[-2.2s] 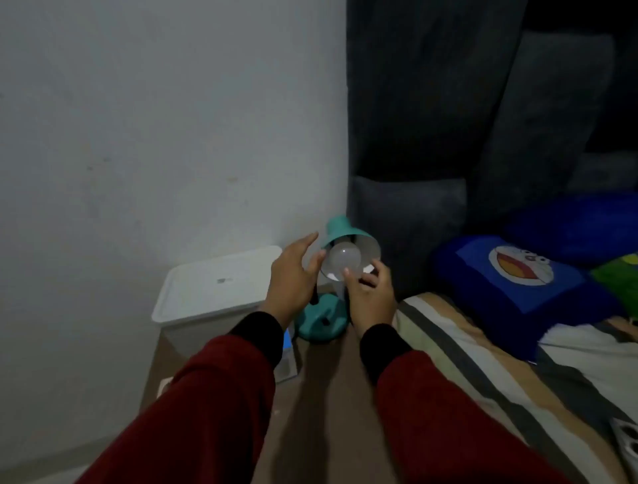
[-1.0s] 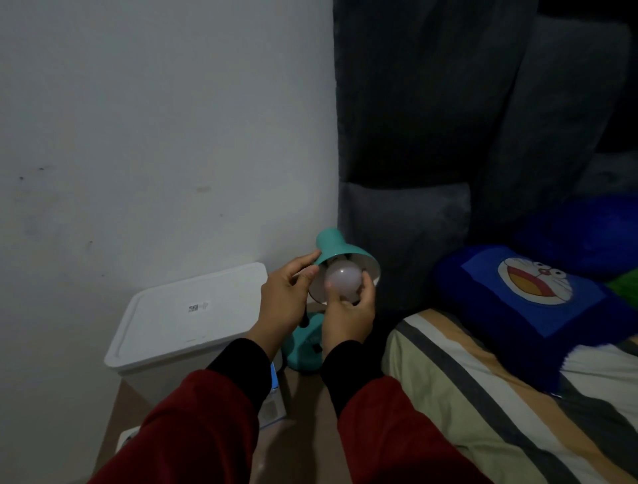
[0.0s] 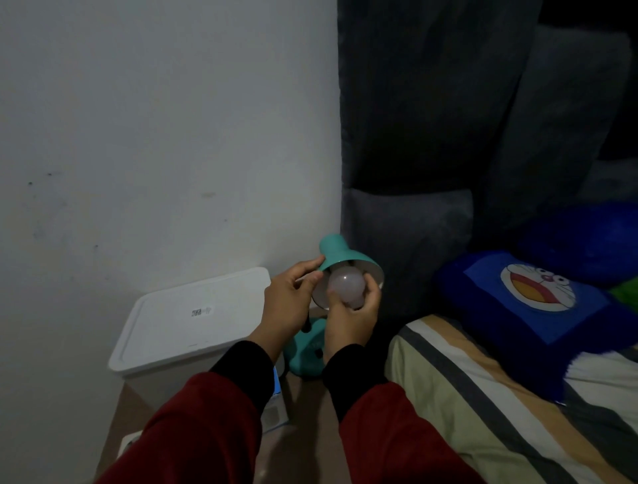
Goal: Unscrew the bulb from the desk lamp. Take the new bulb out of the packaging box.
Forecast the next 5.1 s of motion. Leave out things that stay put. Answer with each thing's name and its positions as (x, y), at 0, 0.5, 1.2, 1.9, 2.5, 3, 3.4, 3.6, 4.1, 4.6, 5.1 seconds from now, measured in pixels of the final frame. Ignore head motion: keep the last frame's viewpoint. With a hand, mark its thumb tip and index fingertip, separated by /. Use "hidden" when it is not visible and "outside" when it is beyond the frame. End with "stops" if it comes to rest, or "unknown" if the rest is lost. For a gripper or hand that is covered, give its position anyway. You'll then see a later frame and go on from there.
white light bulb (old): (346, 284) (346, 285) (342, 283) (348, 284) (352, 286) (357, 295) (349, 341) (332, 379) (298, 436) (292, 440) (290, 431)
blue and white bulb packaging box: (276, 401) (276, 401) (276, 401) (276, 401) (276, 401) (276, 401) (276, 401) (276, 401) (258, 397) (260, 394) (261, 393)
left hand: (317, 270)/(321, 254) (317, 270)/(323, 253) (317, 270)/(322, 253) (318, 270)/(322, 255) (317, 269)/(322, 253) (315, 268)/(304, 242) (279, 334)/(275, 313) (257, 376)/(251, 352) (243, 410)/(238, 389) (240, 402)/(236, 385) (243, 402)/(234, 378)
right hand: (329, 285)/(364, 271) (329, 283)/(367, 269) (331, 278)/(355, 270) (326, 292)/(363, 272) (329, 288)/(368, 266) (338, 295)/(367, 277) (335, 367)/(348, 328) (328, 411)/(328, 367) (304, 463)/(288, 423) (290, 433)/(289, 396) (276, 396)/(278, 365)

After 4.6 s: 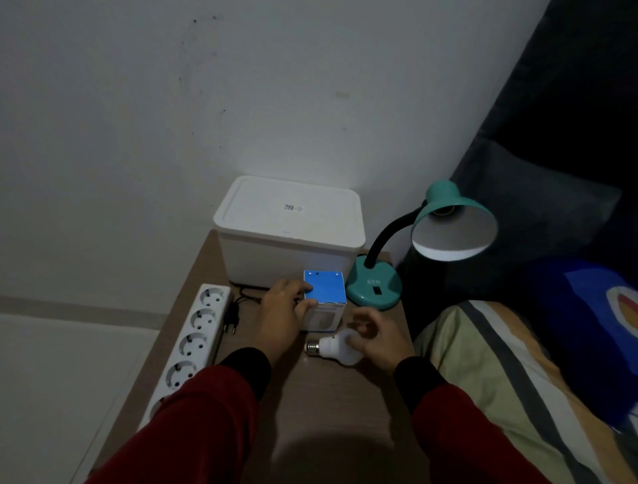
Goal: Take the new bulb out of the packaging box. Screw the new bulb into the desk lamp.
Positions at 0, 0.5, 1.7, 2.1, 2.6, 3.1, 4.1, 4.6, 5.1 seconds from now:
white light bulb (new): hidden hidden (322, 284) (320, 286) (338, 277) (372, 268) (377, 271) (458, 262) (449, 235)
blue and white bulb packaging box: (324, 299) (324, 298) (323, 297) (322, 298) (323, 300) (326, 302) (326, 299) (336, 305) (336, 305)
left hand: (312, 296)/(310, 282) (313, 298)/(309, 275) (317, 294)/(312, 242) (315, 298)/(314, 244) (315, 295)/(316, 243) (317, 287)/(318, 258) (315, 302)/(327, 286) (408, 218)/(416, 193) (428, 206)/(449, 192)
right hand: (344, 340)/(348, 312) (344, 305)/(351, 281) (325, 294)/(328, 271) (319, 300)/(324, 271) (334, 285)/(346, 250) (385, 262)/(385, 242) (373, 283)/(391, 255) (460, 257)/(486, 253) (437, 223)/(461, 229)

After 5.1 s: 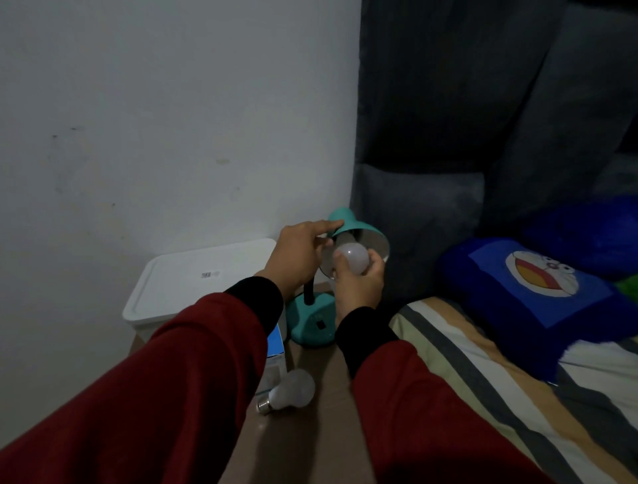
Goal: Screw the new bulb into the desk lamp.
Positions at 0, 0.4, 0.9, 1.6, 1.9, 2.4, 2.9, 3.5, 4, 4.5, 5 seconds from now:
right hand: (335, 251)/(362, 247) (335, 252)/(369, 251) (346, 250)/(363, 258) (341, 248)/(365, 257) (344, 248)/(366, 258) (347, 245)/(352, 261) (336, 251)/(361, 257) (339, 251)/(358, 257) (344, 248)/(363, 259) (345, 248)/(363, 248) (339, 247)/(372, 244)

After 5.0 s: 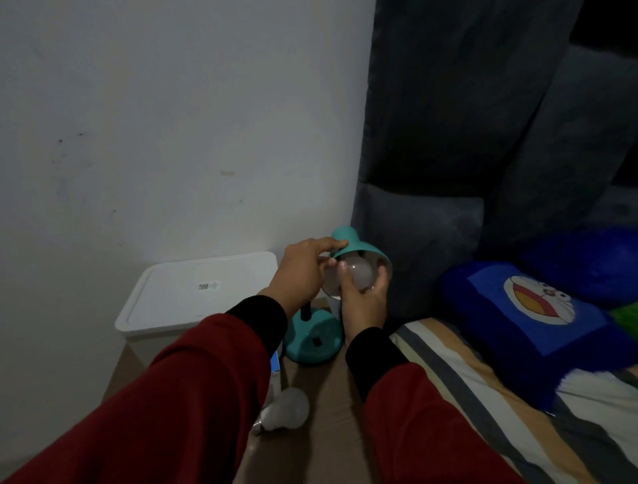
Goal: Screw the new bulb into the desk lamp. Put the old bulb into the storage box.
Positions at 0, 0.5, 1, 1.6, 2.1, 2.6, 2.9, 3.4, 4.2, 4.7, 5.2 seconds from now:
white storage box lid: (200, 289) (200, 289) (200, 289) (200, 289) (204, 287) (196, 267) (193, 303) (239, 479) outside outside outside
left hand: (325, 260)/(342, 241) (330, 260)/(338, 226) (236, 323)/(230, 302) (147, 348)/(131, 302) (169, 323)/(136, 292) (151, 301)/(120, 278) (139, 361)/(95, 324) outside outside outside (173, 443)/(157, 439)
right hand: (341, 265)/(373, 262) (339, 279)/(365, 281) (321, 349)/(336, 346) (235, 341)/(241, 293) (243, 320)/(256, 287) (229, 296)/(250, 267) (231, 350)/(258, 307) outside outside (299, 482)/(302, 426) (278, 440)/(287, 383)

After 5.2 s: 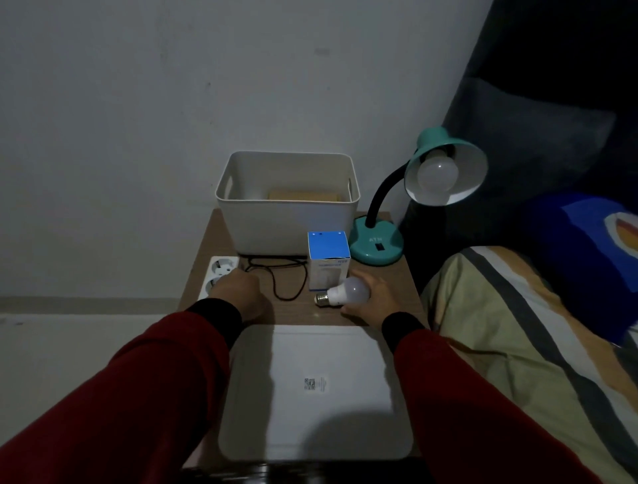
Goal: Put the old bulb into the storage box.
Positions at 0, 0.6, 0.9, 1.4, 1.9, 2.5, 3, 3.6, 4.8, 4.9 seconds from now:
white light bulb (old): (345, 292) (359, 241) (329, 168) (307, 183) (305, 191) (305, 190) (305, 190) (305, 190) hidden hidden
white storage box lid: (315, 387) (315, 387) (315, 387) (315, 387) (315, 387) (315, 387) (315, 387) (317, 372) (288, 178) (289, 172)
left hand: (259, 294)/(245, 290) (262, 249)/(253, 235) (263, 182)/(252, 173) (265, 189)/(255, 185) (269, 190)/(257, 184) (243, 167)/(236, 159) (271, 317)/(240, 278) (293, 414)/(260, 367) (258, 194)/(220, 162) (262, 187)/(225, 157)
right hand: (342, 313)/(352, 273) (353, 260)/(368, 225) (323, 184)/(341, 157) (303, 194)/(315, 176) (307, 197)/(321, 176) (332, 177)/(348, 160) (343, 334)/(369, 281) (347, 431)/(373, 370) (317, 196)/(347, 174) (318, 187)/(347, 167)

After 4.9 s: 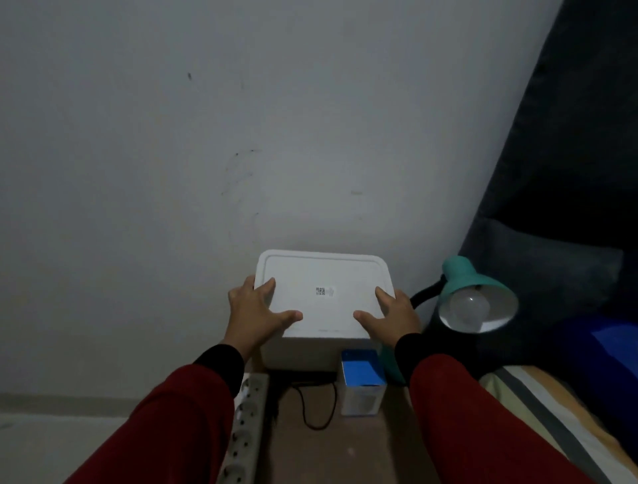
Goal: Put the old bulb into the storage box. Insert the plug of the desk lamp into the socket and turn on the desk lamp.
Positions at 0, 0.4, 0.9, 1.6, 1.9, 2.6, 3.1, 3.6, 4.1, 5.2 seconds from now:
black lamp plug: (271, 409) (271, 409) (271, 409) (271, 409) (271, 409) (270, 421) (246, 436) (234, 443) (235, 446) hidden
left hand: (303, 313)/(267, 279) (306, 301)/(273, 282) (302, 301)/(274, 291) (248, 324)/(237, 324) (236, 391)/(223, 375) (233, 438)/(231, 400) (221, 482)/(221, 436) (221, 477)/(221, 439) (220, 480)/(223, 439) (254, 431)/(246, 407)
right hand: (355, 312)/(379, 289) (346, 302)/(372, 287) (346, 306)/(369, 292) (330, 326)/(335, 320) (282, 386)/(285, 371) (269, 411)/(266, 382) (253, 422)/(255, 404) (236, 428)/(237, 416) (237, 443)/(236, 436) (340, 448)/(358, 417)

